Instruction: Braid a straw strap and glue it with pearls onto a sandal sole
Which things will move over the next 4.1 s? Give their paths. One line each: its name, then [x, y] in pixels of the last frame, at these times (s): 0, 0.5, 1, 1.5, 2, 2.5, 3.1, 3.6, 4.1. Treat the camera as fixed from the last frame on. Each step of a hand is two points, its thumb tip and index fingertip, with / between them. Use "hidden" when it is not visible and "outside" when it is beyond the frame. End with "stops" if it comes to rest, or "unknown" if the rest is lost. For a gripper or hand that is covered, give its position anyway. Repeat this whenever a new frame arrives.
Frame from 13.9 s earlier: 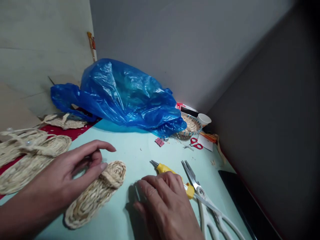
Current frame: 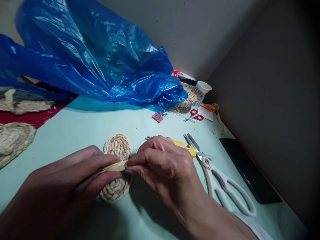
small woven straw sandal with strap: [116, 168] [116, 169] [116, 169] [115, 169] [117, 169] [120, 173] [122, 174] [121, 175] [117, 176]
yellow hot glue gun: [184, 148] [184, 148] [184, 148] [184, 148] [184, 148] [184, 148] [184, 148] [184, 148] [181, 155]
small pearl bead: hidden hidden [126, 163] [125, 166] [123, 168] [122, 171] [131, 174] [128, 171] [130, 175]
left hand: [115, 172]/[115, 167] [114, 168]/[115, 166] [114, 169]/[113, 166] [116, 171]/[115, 169] [118, 171]/[114, 170] [117, 173]/[112, 171] [117, 179]/[124, 169] [118, 171]/[118, 164] [112, 177]/[114, 167]
right hand: [129, 164]/[128, 171] [131, 159]/[126, 171] [143, 158]/[132, 156] [127, 160]/[128, 169] [132, 162]/[132, 153] [125, 173]/[130, 169] [155, 166]/[148, 149] [201, 158]/[189, 149] [187, 172]/[193, 172]

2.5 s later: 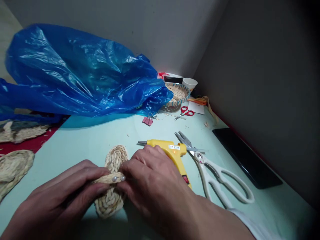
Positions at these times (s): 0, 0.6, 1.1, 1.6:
small pearl bead: [114, 179] [124, 180] [120, 179] [123, 181]
left hand: [107, 182]/[106, 180] [110, 187]/[116, 177] [109, 180]/[111, 173] [104, 186]/[109, 176]
right hand: [116, 181]/[122, 176] [140, 170]/[133, 155] [182, 155]/[172, 149] [176, 171]/[185, 169]

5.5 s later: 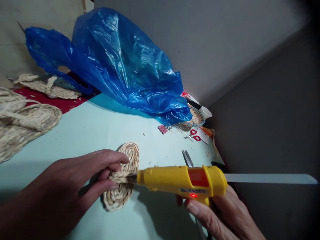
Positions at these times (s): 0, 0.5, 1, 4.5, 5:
yellow hot glue gun: hidden hidden [188, 188] [176, 164] [176, 164]

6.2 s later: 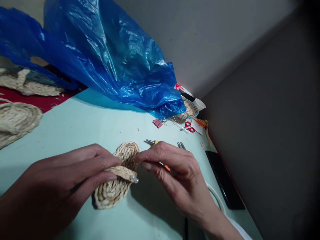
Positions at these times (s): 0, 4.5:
left hand: [111, 169]/[120, 167] [117, 175]/[121, 158]
right hand: [143, 165]/[132, 167] [172, 168]/[164, 163]

